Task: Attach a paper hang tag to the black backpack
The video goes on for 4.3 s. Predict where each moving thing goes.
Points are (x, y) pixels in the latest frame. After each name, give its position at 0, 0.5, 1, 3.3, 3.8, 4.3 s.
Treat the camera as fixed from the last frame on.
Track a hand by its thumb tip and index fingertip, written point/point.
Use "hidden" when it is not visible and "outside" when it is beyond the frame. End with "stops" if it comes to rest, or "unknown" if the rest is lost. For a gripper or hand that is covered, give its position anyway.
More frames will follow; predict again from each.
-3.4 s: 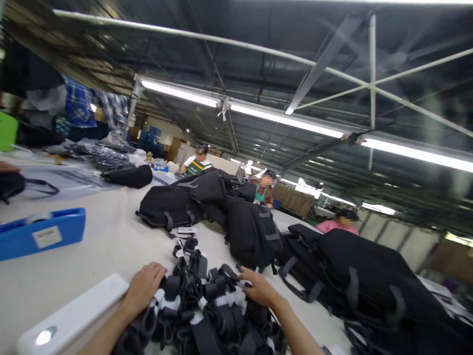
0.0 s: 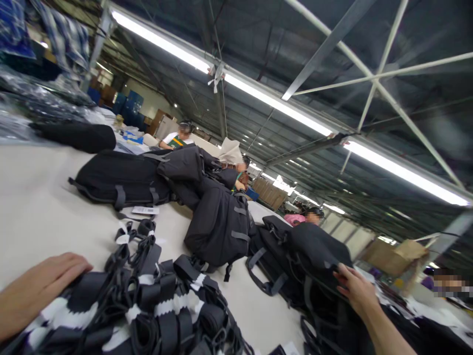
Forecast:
black backpack with gray handles: (323, 274) (328, 252) (227, 253) hidden hidden hidden
left hand: (74, 268)/(88, 272) (59, 254)/(82, 261) unknown
right hand: (335, 264)/(341, 267) (461, 208)/(444, 208) (353, 107)/(361, 134) unknown

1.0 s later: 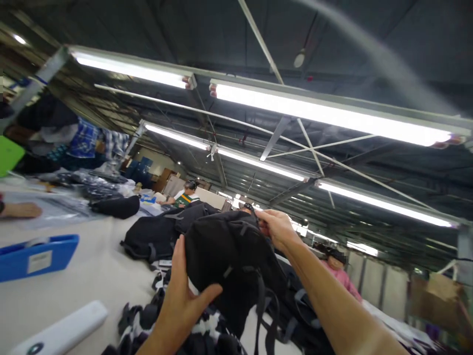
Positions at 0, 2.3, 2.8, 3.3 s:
black backpack with gray handles: (229, 264) hidden hidden (191, 295)

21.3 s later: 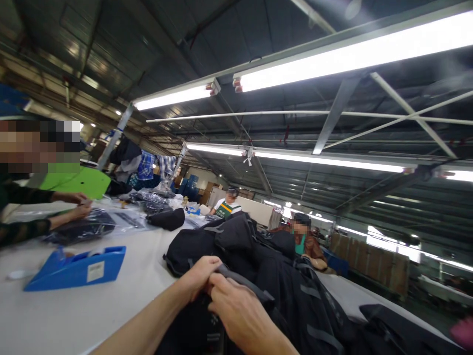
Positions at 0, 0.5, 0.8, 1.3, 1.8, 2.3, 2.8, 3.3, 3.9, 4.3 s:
black backpack with gray handles: (203, 325) (209, 322) (206, 323) (201, 320) (197, 333) (194, 321) (198, 320) stops
paper hang tag with snowflake logo: (214, 332) (221, 293) (221, 300) (214, 293) (207, 303) (209, 297) (207, 295) (207, 300) (212, 304) (215, 306)
left hand: (223, 262)/(217, 273) (205, 275)/(200, 280) (206, 285)/(204, 295) (201, 300)/(213, 278) (200, 298)/(201, 303) (205, 284)/(215, 288) (207, 287)/(213, 292) (211, 288)/(216, 278) (215, 293)/(215, 299) (216, 296)/(217, 303)
right hand: (209, 306)/(206, 306) (230, 276)/(231, 285) (231, 284)/(236, 290) (231, 297)/(229, 299) (226, 305)/(226, 303) (229, 294)/(220, 299) (220, 282)/(214, 281) (220, 289)/(222, 294) (220, 298)/(221, 302) (222, 300)/(224, 307)

